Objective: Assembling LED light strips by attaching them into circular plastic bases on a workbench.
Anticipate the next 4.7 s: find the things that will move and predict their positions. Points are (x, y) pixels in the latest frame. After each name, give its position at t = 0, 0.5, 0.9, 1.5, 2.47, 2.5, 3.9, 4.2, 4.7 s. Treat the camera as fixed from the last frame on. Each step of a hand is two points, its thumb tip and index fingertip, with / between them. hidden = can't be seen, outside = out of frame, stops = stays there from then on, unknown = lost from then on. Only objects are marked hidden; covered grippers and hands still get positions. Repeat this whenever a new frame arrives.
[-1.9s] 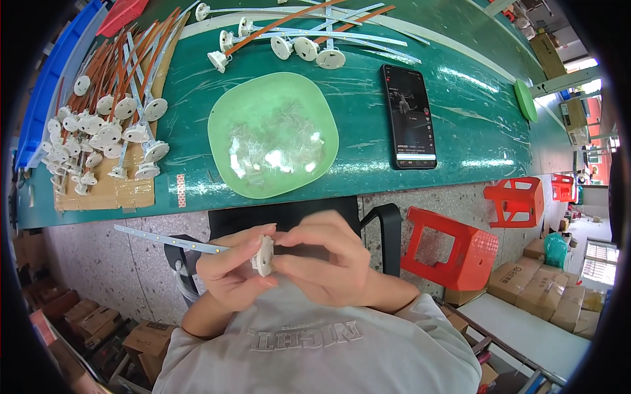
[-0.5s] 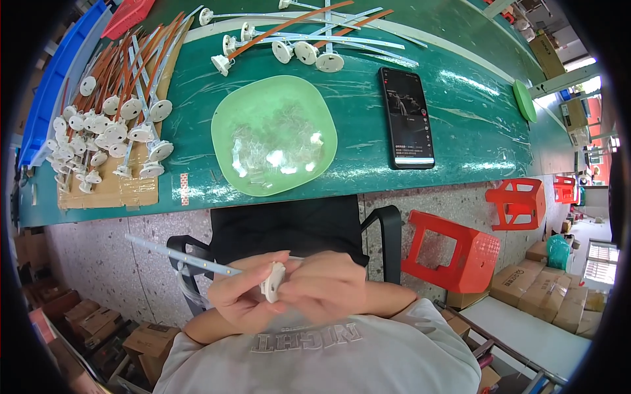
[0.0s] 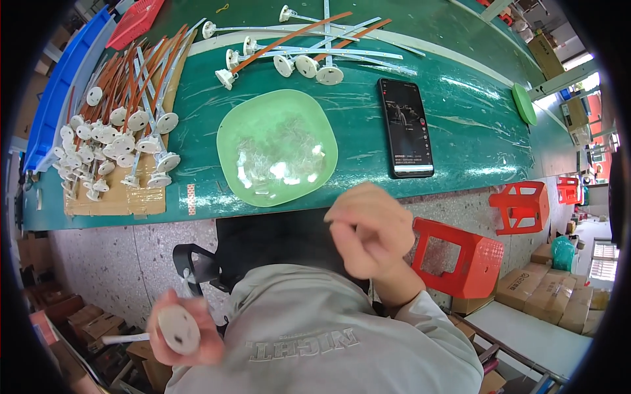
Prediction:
LED strip with round white base: (163, 334) (71, 130) (115, 86) (117, 88) hidden hidden hidden hidden hidden
LED strip with round white base: (278, 41) (278, 41) (278, 41) (278, 41) (278, 41) (278, 41) (216, 173) (186, 182) (197, 180)
left hand: (193, 345)/(136, 325) (137, 190)/(132, 155) (121, 130)/(132, 115) (115, 118)/(118, 111) (120, 117)/(136, 82) (125, 111)/(139, 76) (281, 323)/(297, 258) (278, 335)/(288, 271) (281, 322)/(280, 262)
right hand: (335, 222)/(336, 212) (335, 155)/(338, 152) (349, 152)/(352, 148) (340, 150)/(344, 149) (331, 152)/(333, 152) (330, 152)/(333, 152) (297, 301)/(292, 299) (300, 304)/(292, 306) (313, 290)/(294, 298)

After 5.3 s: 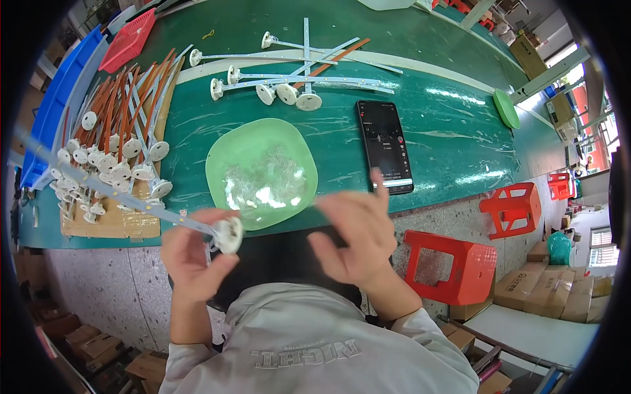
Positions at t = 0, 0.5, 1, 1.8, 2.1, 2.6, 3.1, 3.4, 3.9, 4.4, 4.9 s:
LED strip with round white base: (123, 198) (119, 185) (117, 181) (117, 182) (119, 201) (146, 286) (171, 278) (168, 260) (163, 263) (176, 246) (166, 242)
left hand: (235, 257)/(214, 207) (207, 228)/(190, 191) (212, 232)/(195, 195) (217, 230)/(199, 196) (212, 234)/(191, 199) (266, 340)/(234, 284) (281, 358)/(278, 313) (253, 358)/(244, 304) (254, 361)/(246, 310) (235, 348)/(233, 287) (254, 315)/(243, 259)
right hand: (316, 234)/(317, 212) (286, 194)/(290, 165) (269, 205)/(261, 193) (256, 218)/(259, 203) (282, 282)/(296, 269) (283, 297)/(299, 283) (280, 309)/(304, 286) (272, 305)/(294, 281) (267, 300)/(283, 288) (264, 302)/(285, 285) (265, 284)/(270, 273)

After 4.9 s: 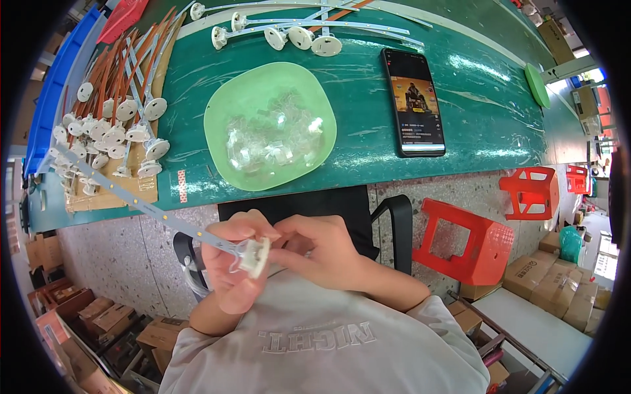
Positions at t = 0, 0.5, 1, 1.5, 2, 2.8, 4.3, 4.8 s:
LED strip with round white base: (150, 210) (146, 231) (146, 222) (160, 215) (162, 222) (159, 233) (91, 273) (78, 303)
tiny clear plastic piece: hidden hidden (279, 246) (294, 236) (301, 226) (304, 237) hidden hidden
left hand: (254, 293)/(242, 227) (277, 303)/(271, 260) (222, 296)/(218, 232) (248, 307)/(251, 251) (264, 303)/(264, 251) (299, 295)/(295, 246) (96, 274)/(89, 264) (118, 273)/(104, 255)
right hand: (270, 254)/(277, 241) (278, 252)/(275, 246) (292, 243)/(288, 243) (299, 239)/(302, 234) (311, 232)/(308, 223) (306, 241)/(306, 234) (395, 184)/(384, 184) (330, 219)/(328, 217)

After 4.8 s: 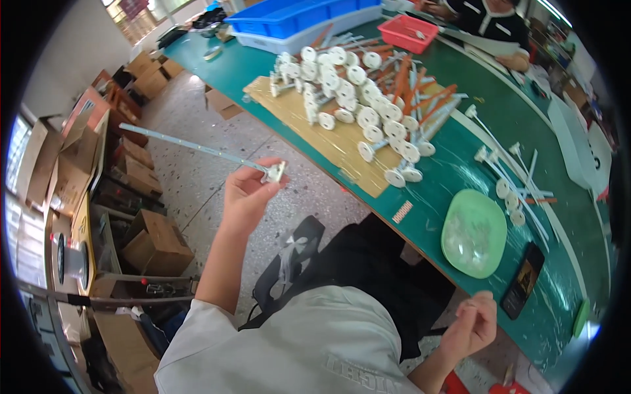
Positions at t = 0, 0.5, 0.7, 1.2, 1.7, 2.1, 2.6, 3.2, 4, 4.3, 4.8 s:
LED strip with round white base: (202, 149) (336, 236) (346, 242) (346, 248) (346, 254) (346, 258) (349, 244) (348, 32) (338, 40) stops
left hand: (277, 188)/(278, 163) (390, 320)/(413, 272) (391, 326)/(417, 277) (391, 325)/(421, 283) (387, 332)/(419, 291) (383, 335)/(415, 293) (390, 332)/(422, 289) (339, 100)/(329, 79) (372, 82)/(367, 57) (448, 140)/(458, 123) (465, 152)/(482, 140)
right hand: (468, 306)/(468, 304) (420, 313)/(429, 311) (412, 313)/(424, 310) (409, 313)/(422, 307) (403, 326)/(419, 315) (404, 322)/(415, 316) (408, 317)/(413, 317) (494, 302)/(500, 298) (531, 304)/(544, 296) (527, 320)/(514, 324) (524, 319)/(515, 325)

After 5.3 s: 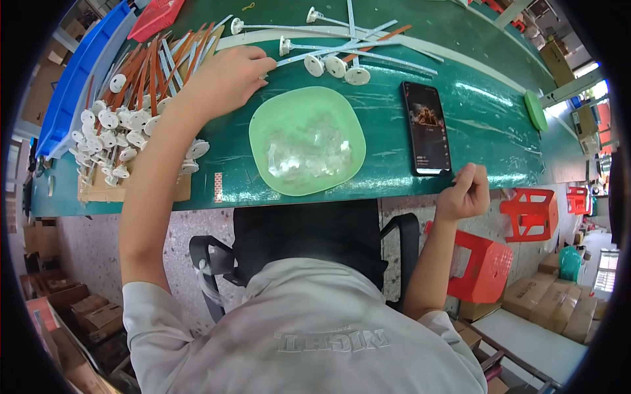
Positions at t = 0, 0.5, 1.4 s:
LED strip with round white base: (325, 51) (297, 133) (279, 169)
left hand: (258, 82)/(269, 67) (283, 255)/(290, 210) (299, 295)/(321, 272)
right hand: (472, 164)/(462, 175) (342, 237)/(361, 221) (318, 284)/(323, 283)

